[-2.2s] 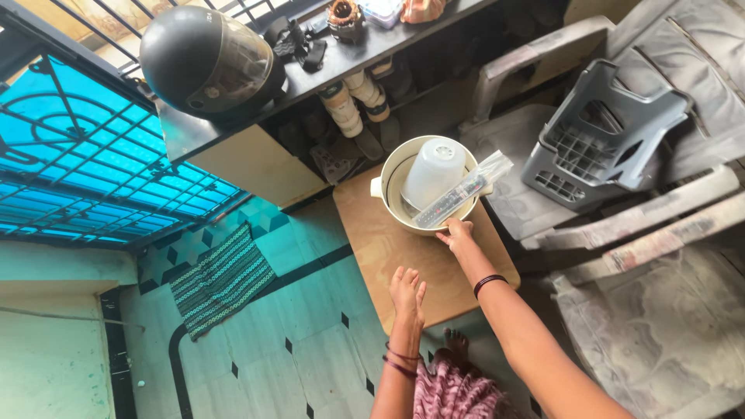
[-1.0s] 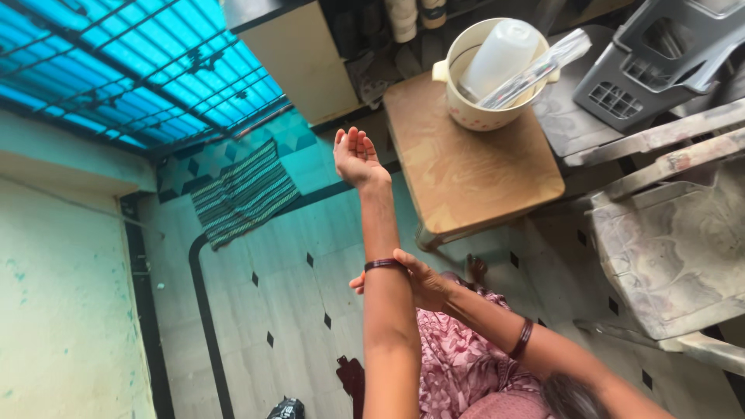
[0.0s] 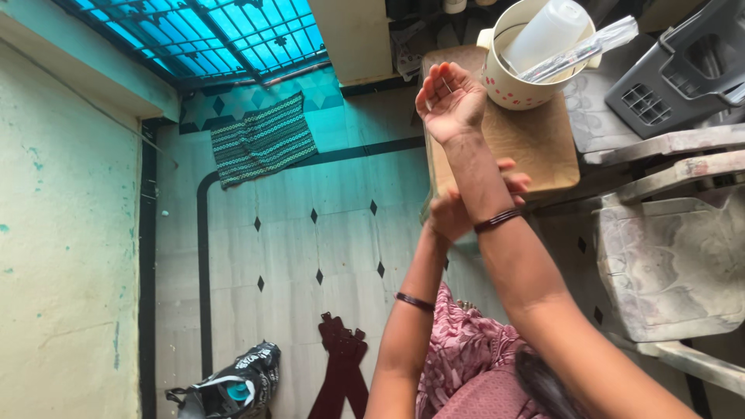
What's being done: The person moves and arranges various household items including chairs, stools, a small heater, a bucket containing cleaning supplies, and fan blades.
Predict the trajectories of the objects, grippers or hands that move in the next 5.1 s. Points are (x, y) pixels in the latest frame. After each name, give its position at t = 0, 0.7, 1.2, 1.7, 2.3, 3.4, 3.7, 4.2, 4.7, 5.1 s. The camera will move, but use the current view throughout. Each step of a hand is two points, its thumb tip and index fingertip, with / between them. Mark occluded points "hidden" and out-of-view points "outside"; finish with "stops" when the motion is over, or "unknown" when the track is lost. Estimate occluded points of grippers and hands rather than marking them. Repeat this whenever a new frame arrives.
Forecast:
left hand: (448, 185)/(505, 164) (485, 186)/(510, 182) (321, 261)/(329, 233) (287, 355)/(290, 305) outside outside outside outside outside (174, 397)/(143, 391)
right hand: (451, 64)/(447, 67) (386, 99)/(388, 102) (378, 157)/(370, 164) (351, 208)/(334, 214) (252, 348)/(234, 354) outside outside outside (186, 412)/(197, 412) (196, 401)/(204, 399)

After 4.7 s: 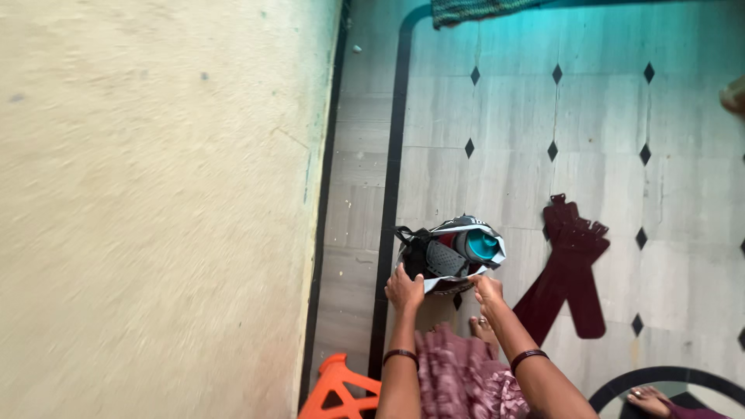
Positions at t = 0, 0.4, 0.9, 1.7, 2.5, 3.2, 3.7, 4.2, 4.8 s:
black printed tote bag: (452, 254) (453, 260) (448, 259) (455, 288) (666, 369) outside outside outside outside
left hand: (420, 272)/(398, 261) (423, 248)/(385, 230) (440, 270)/(420, 257) (536, 330)/(496, 298) outside outside unknown
right hand: (465, 271)/(470, 274) (461, 261)/(462, 261) (454, 278)/(456, 285) (501, 317)/(481, 323) outside outside outside unknown

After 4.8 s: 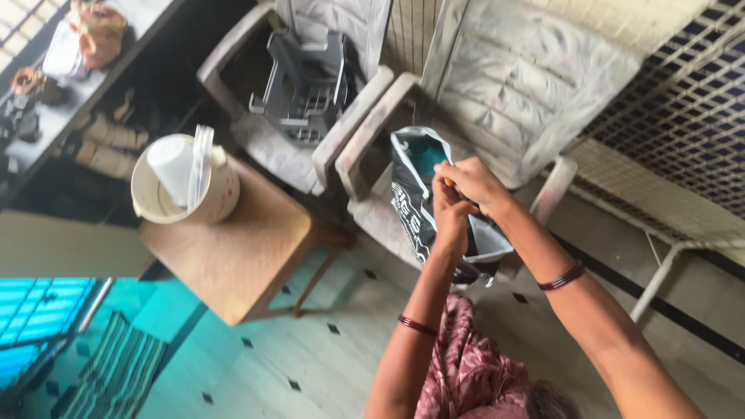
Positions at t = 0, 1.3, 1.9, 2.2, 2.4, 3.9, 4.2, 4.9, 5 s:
black printed tote bag: (440, 207) (448, 182) (495, 197) (495, 197) (495, 197) hidden hidden hidden hidden
left hand: (473, 208)/(453, 162) (460, 176)/(437, 164) (409, 189)/(417, 184) (336, 264)/(353, 232) (305, 334)/(321, 280) outside outside outside outside
right hand: (439, 168)/(447, 185) (467, 144)/(477, 131) (474, 162)/(463, 160) (441, 199)/(424, 199) (409, 229)/(384, 234) outside outside outside outside

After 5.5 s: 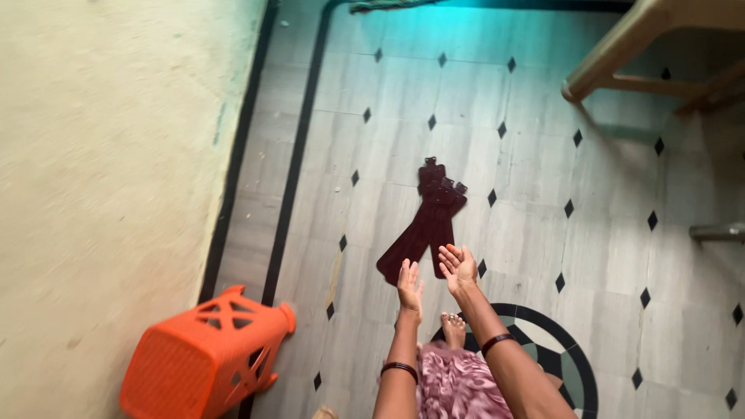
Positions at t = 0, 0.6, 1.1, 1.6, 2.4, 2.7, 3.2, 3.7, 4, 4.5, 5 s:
stack of maroon fan blades: (427, 225) (427, 225) (434, 219) (435, 212) (434, 209) (439, 210) (432, 211) (416, 202) (406, 201) stops
left hand: (401, 264)/(406, 257) (417, 256)/(403, 248) (420, 249)/(398, 233) (420, 243)/(396, 232) (417, 235)/(399, 235) (420, 235)/(405, 239) (408, 230)/(401, 239) (395, 236)/(386, 234) (362, 227)/(358, 223) (339, 217)/(337, 217) (337, 218)/(335, 219)
right hand: (465, 244)/(446, 242) (454, 257)/(459, 250) (436, 257)/(460, 242) (437, 247)/(458, 230) (422, 250)/(445, 235) (421, 253)/(438, 242) (412, 246)/(420, 242) (401, 244)/(412, 240) (397, 239)/(405, 238) stops

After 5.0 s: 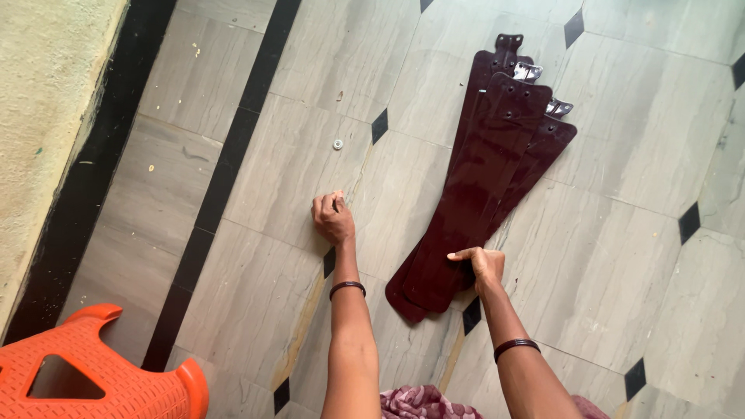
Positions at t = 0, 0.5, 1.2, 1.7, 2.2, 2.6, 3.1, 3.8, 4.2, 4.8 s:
stack of maroon fan blades: (482, 180) (486, 177) (497, 183) (499, 180) (494, 170) (497, 171) (493, 173) (483, 183) (490, 185) (585, 329)
small metal washer: (338, 144) (338, 144) (338, 144) (338, 144) (338, 144) (352, 137) hidden hidden hidden hidden
left hand: (340, 193)/(335, 195) (331, 151)/(335, 153) (473, 90)/(469, 79) (459, 85)/(458, 90) (343, 150)/(339, 152) (354, 139)/(345, 141) (380, 195)/(382, 196) (356, 254)/(368, 265) (347, 270)/(365, 274) (569, 307)/(558, 304)
right hand: (456, 258)/(461, 259) (458, 259)/(460, 258) (470, 263)/(475, 266) (468, 262)/(481, 268) (463, 252)/(466, 254) (470, 254)/(468, 253) (466, 259)/(466, 257) (462, 254)/(476, 245) (467, 240)/(472, 234) (605, 364)/(589, 357)

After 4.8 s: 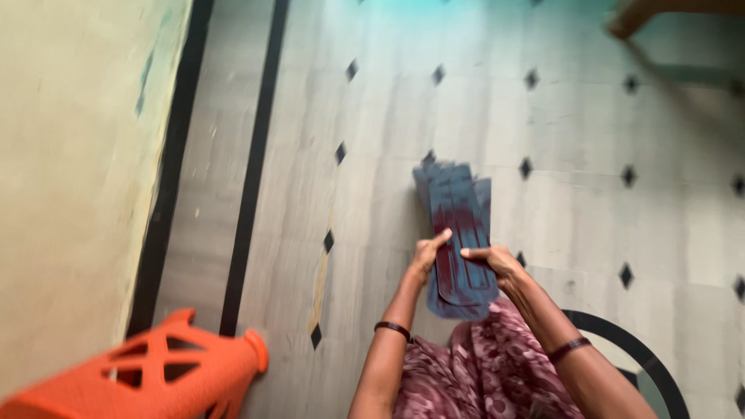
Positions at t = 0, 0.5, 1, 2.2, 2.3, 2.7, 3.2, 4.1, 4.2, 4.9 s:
stack of maroon fan blades: (458, 239) (544, 265) (694, 289) outside outside outside outside outside stops
left hand: (446, 229)/(449, 233) (550, 270)/(549, 276) (735, 292)/(679, 306) outside outside outside outside outside outside outside
right hand: (465, 251)/(462, 252) (581, 303)/(570, 296) outside outside outside outside outside outside outside outside

